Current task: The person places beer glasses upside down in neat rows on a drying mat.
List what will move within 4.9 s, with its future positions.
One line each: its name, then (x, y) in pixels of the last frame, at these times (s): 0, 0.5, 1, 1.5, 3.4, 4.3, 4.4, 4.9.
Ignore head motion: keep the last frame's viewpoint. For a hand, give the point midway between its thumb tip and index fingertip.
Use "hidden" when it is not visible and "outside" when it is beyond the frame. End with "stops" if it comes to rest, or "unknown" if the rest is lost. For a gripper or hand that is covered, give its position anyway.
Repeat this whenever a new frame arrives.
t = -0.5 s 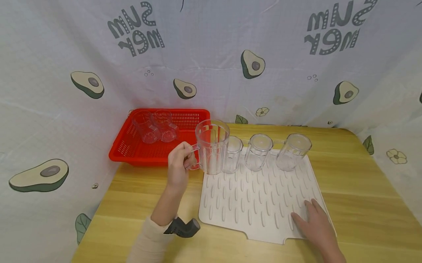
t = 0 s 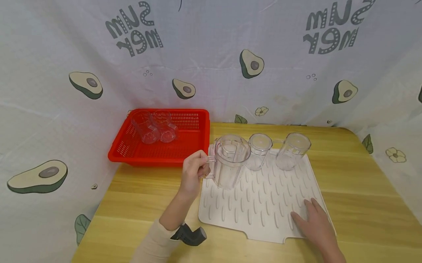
clear beer glass with handle: (229, 161) (240, 168) (246, 174) (248, 174) (258, 186) (258, 191) stops
left hand: (210, 164) (220, 169) (228, 173) (229, 175) (241, 189) (241, 201) stops

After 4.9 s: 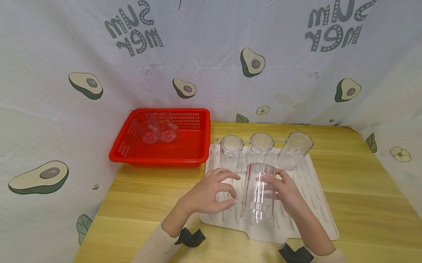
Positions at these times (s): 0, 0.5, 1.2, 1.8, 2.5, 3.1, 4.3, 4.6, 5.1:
clear beer glass with handle: (258, 194) (259, 193) (258, 187) (264, 187) (279, 183) (297, 180) (304, 178) stops
left hand: (243, 201) (242, 170) (247, 175) (251, 176) (268, 175) (286, 173) (294, 169) (292, 166) (284, 160)
right hand: (275, 174) (275, 173) (274, 180) (278, 181) (295, 180) (314, 177) (322, 174) (323, 176) (323, 185)

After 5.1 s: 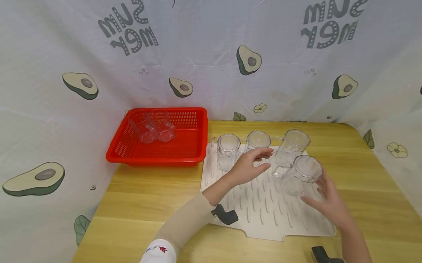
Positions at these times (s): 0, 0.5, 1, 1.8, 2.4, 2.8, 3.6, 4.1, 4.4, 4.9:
clear beer glass with handle: (163, 126) (163, 126) (163, 126) (163, 126) (163, 126) (160, 124) (172, 133) (175, 129) (179, 127) (186, 126)
left hand: (281, 158) (248, 146) (208, 136) (181, 130) (178, 129) (181, 126) (173, 127) (172, 125) (172, 125) (175, 128)
right hand: (320, 182) (316, 195) (311, 201) (304, 205) stops

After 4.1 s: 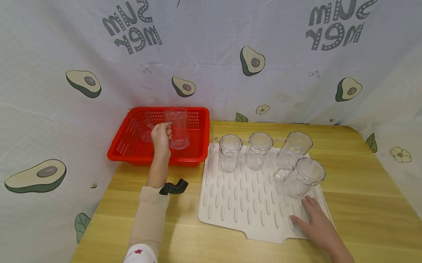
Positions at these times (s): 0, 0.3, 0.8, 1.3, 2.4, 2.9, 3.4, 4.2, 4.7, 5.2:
clear beer glass with handle: (178, 129) (183, 127) (191, 126) (198, 130) (228, 149) (238, 160) (244, 167) (247, 169) (251, 173) (253, 175)
left hand: (174, 125) (174, 124) (177, 128) (184, 132) (210, 146) (218, 156) (224, 163) (228, 165) (232, 168) (233, 171)

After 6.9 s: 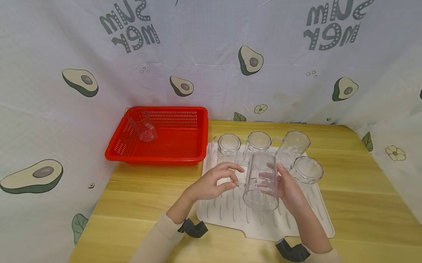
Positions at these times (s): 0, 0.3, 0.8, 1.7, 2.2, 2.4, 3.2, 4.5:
left hand: (244, 187) (243, 190) (245, 180) (243, 176) (244, 178) (244, 180) (248, 176) (253, 169)
right hand: (280, 164) (275, 167) (272, 170) (269, 178) (267, 185) (267, 186) (271, 183) (274, 176)

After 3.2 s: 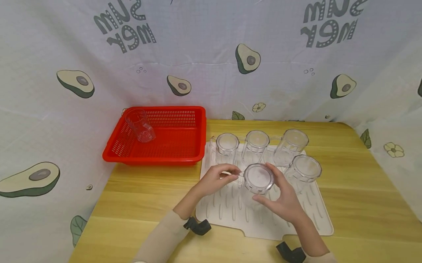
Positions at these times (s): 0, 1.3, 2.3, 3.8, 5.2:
left hand: (247, 175) (252, 168) (249, 166) (168, 136) (159, 128)
right hand: (269, 182) (272, 175) (278, 173) (299, 209) (299, 211)

